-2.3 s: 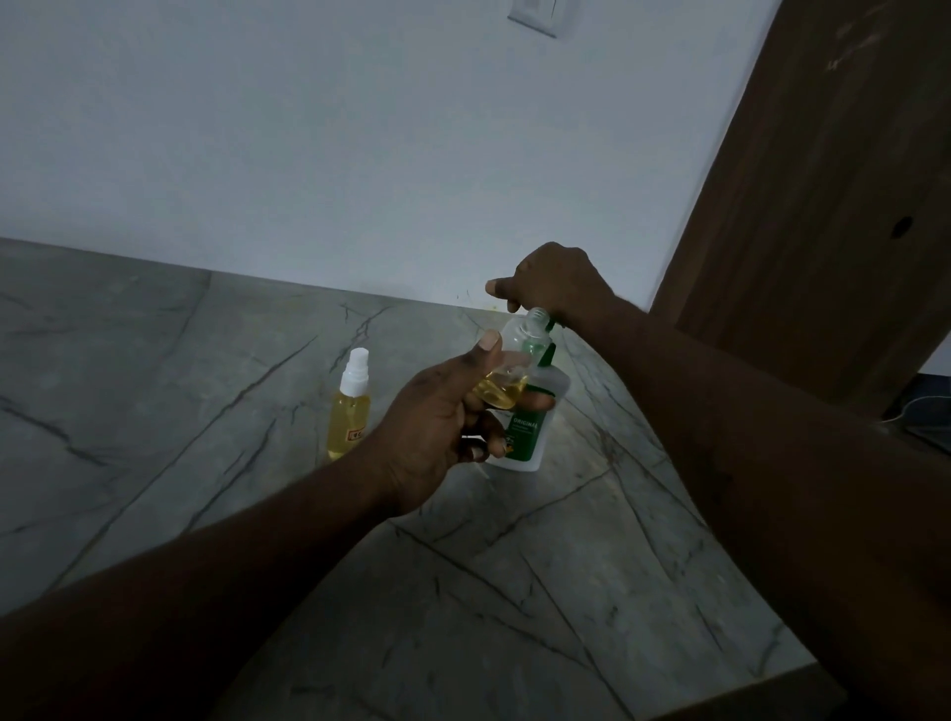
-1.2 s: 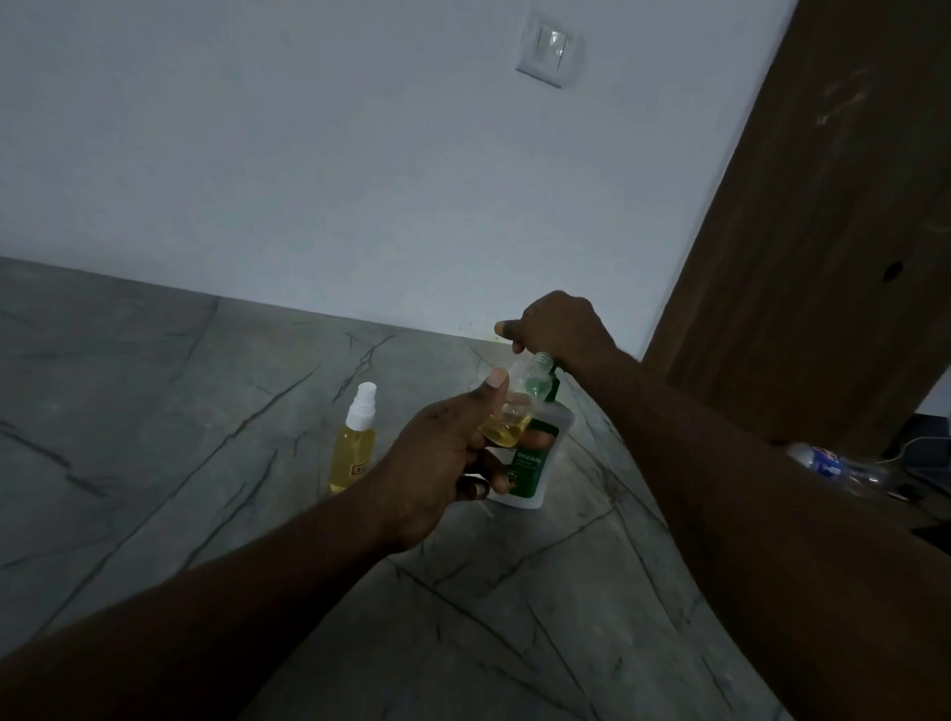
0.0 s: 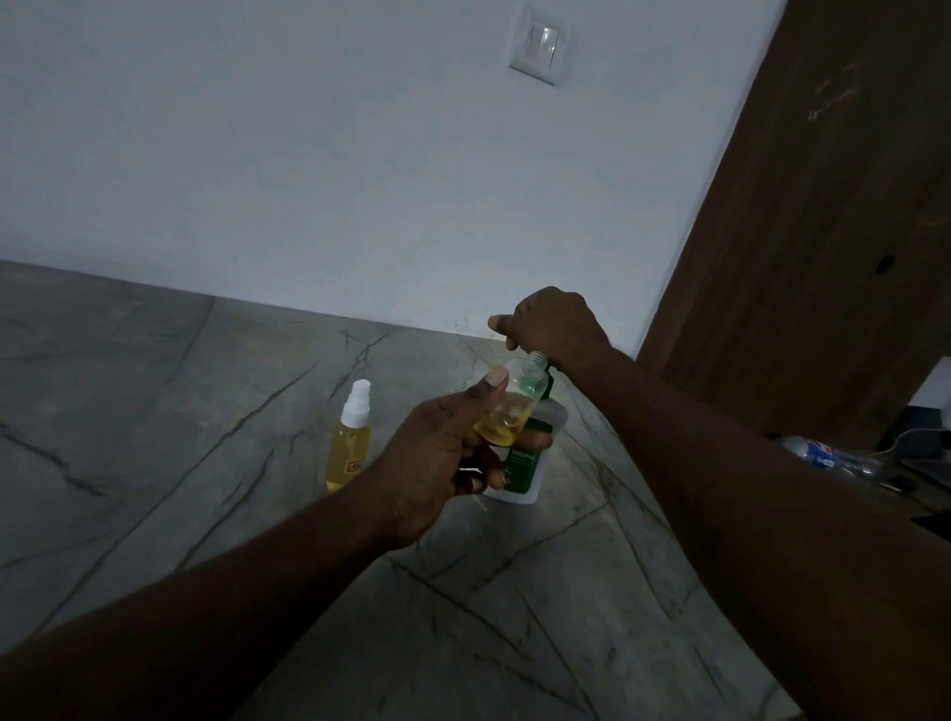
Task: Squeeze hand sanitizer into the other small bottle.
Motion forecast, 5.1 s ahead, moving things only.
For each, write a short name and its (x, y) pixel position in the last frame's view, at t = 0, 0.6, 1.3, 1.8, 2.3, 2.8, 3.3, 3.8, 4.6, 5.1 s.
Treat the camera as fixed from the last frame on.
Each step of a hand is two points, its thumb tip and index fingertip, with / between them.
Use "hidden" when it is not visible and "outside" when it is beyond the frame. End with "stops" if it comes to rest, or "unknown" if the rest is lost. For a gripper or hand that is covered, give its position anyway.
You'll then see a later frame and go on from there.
small clear uncapped bottle: (513, 403) (513, 397) (512, 401) (511, 393) (513, 408) (511, 407) (512, 406) (513, 402) (511, 389) (494, 387)
left hand: (498, 374)/(533, 408) (490, 372)/(530, 405) (489, 372)/(527, 407) (488, 371)/(529, 402) (495, 380)/(532, 411) (496, 384)/(529, 412) (496, 383)/(527, 410) (496, 383)/(528, 408) (526, 397)/(510, 390) (516, 403)/(485, 378)
right hand: (492, 320)/(515, 347) (492, 308)/(515, 333) (488, 318)/(513, 343) (488, 309)/(515, 328) (489, 322)/(512, 354) (484, 332)/(510, 362) (490, 327)/(512, 357) (495, 315)/(513, 340) (498, 296)/(500, 332) (495, 279)/(486, 323)

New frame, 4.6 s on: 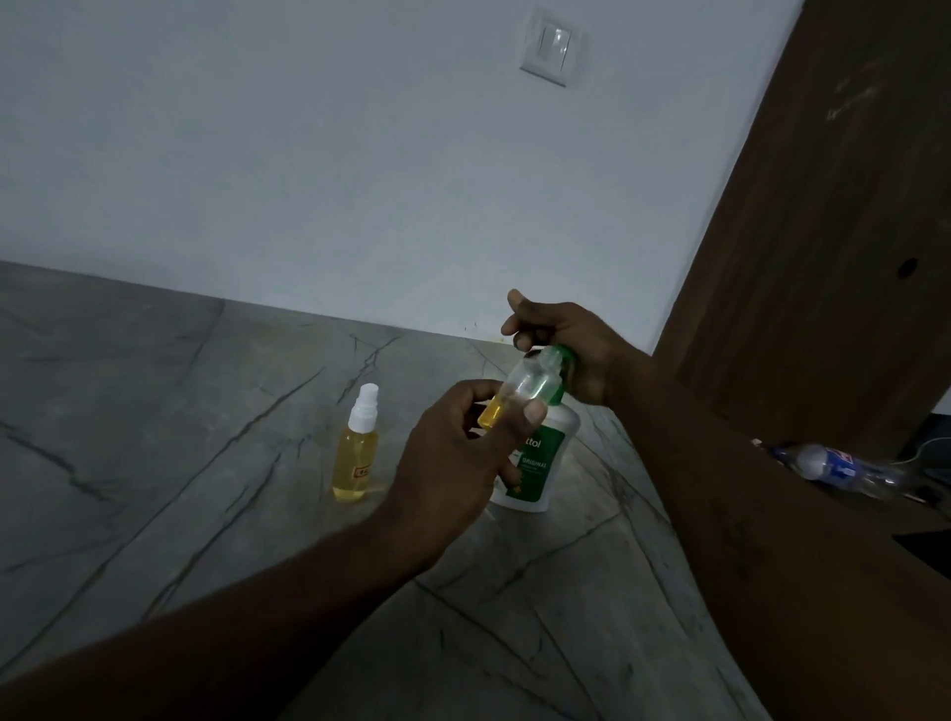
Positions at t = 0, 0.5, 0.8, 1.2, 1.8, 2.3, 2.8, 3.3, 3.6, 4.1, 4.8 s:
small clear uncapped bottle: (522, 392) (504, 390) (504, 394) (499, 396) (502, 402) (503, 396) (511, 407) (524, 406) (506, 409) stops
left hand: (537, 401)/(520, 394) (527, 408)/(495, 381) (527, 411)/(498, 382) (497, 431)/(490, 379) (508, 421)/(496, 397) (508, 414)/(502, 399) (524, 421)/(511, 412) (513, 385)/(548, 428) (494, 378)/(537, 441) (507, 382)/(545, 455) (503, 381)/(550, 448)
right hand: (509, 297)/(510, 334) (506, 280)/(496, 325) (483, 310)/(480, 344) (483, 320)/(479, 354) (484, 329)/(486, 370) (507, 278)/(505, 330) (489, 320)/(499, 346) (493, 305)/(512, 350) (489, 327)/(508, 365) stops

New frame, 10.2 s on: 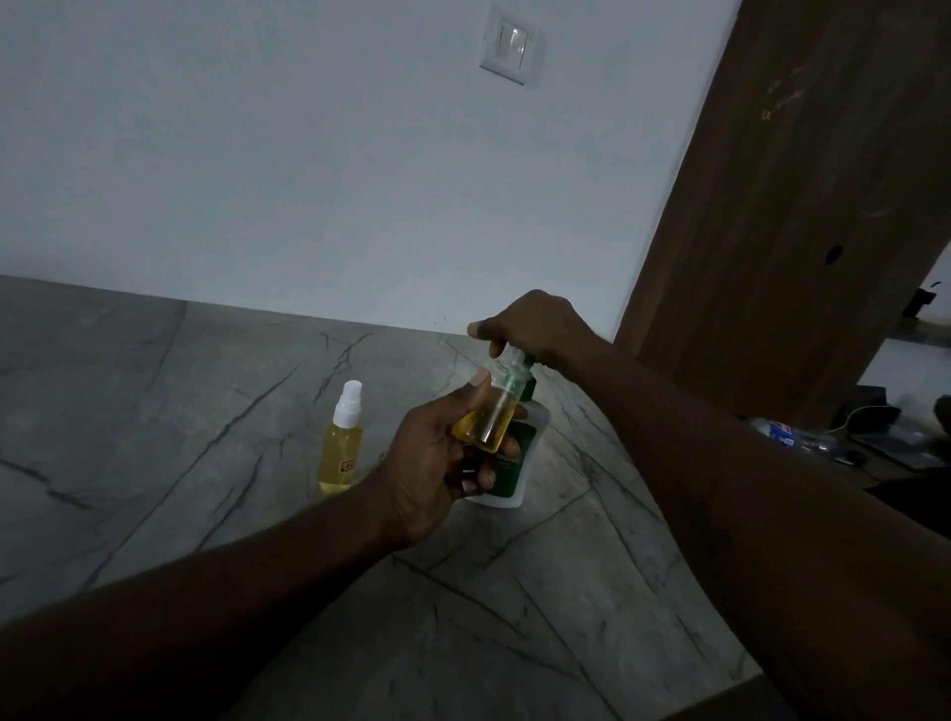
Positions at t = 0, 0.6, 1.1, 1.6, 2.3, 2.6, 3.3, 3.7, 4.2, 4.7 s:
small clear uncapped bottle: (492, 404) (489, 403) (488, 403) (490, 405) (498, 407) (492, 394) (492, 391) (500, 389) stops
left hand: (483, 379)/(526, 419) (480, 377)/(521, 415) (479, 376)/(521, 414) (481, 376)/(524, 414) (481, 374)/(522, 414) (509, 393)/(489, 407) (513, 397)/(493, 396) (516, 396)/(491, 381) (493, 374)/(509, 407) (500, 390)/(517, 409)
right hand: (467, 324)/(494, 347) (470, 319)/(494, 347) (472, 319)/(494, 348) (472, 318)/(496, 345) (479, 321)/(495, 358) (471, 319)/(493, 350) (490, 283)/(499, 342) (501, 266)/(502, 330) (491, 271)/(498, 343) (484, 307)/(499, 347)

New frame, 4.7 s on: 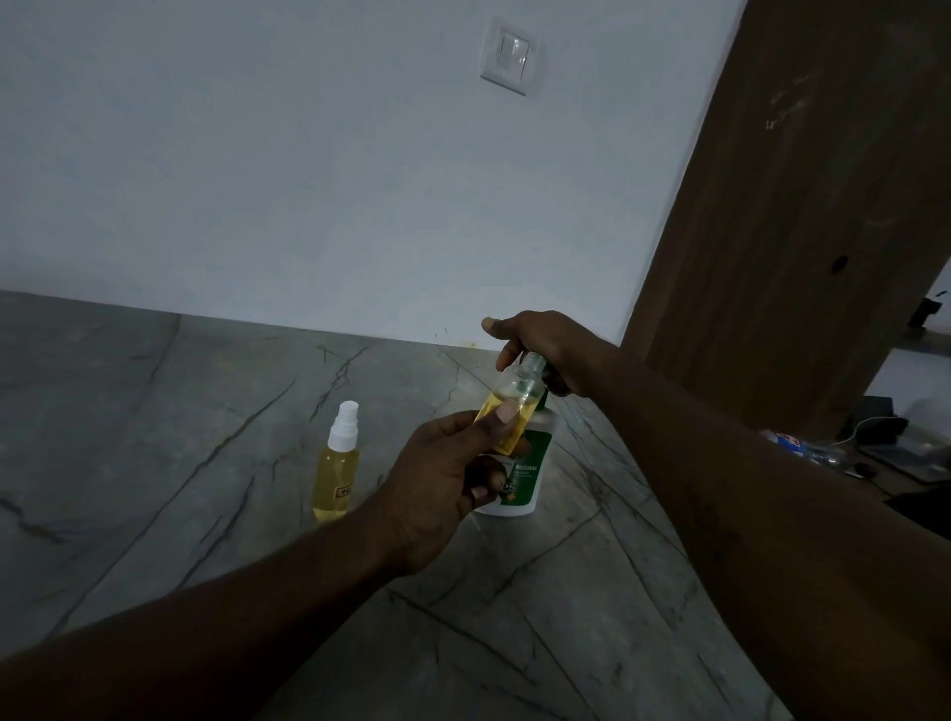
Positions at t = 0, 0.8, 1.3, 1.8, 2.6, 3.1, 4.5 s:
left hand: (505, 413)/(523, 431) (496, 413)/(524, 439) (498, 416)/(527, 444) (507, 423)/(522, 443) (511, 431)/(509, 428) stops
right hand: (487, 322)/(503, 364) (487, 337)/(504, 371) (489, 332)/(508, 369) (488, 342)/(506, 377) (488, 334)/(505, 369) (488, 338)/(505, 372) (488, 343)/(500, 379)

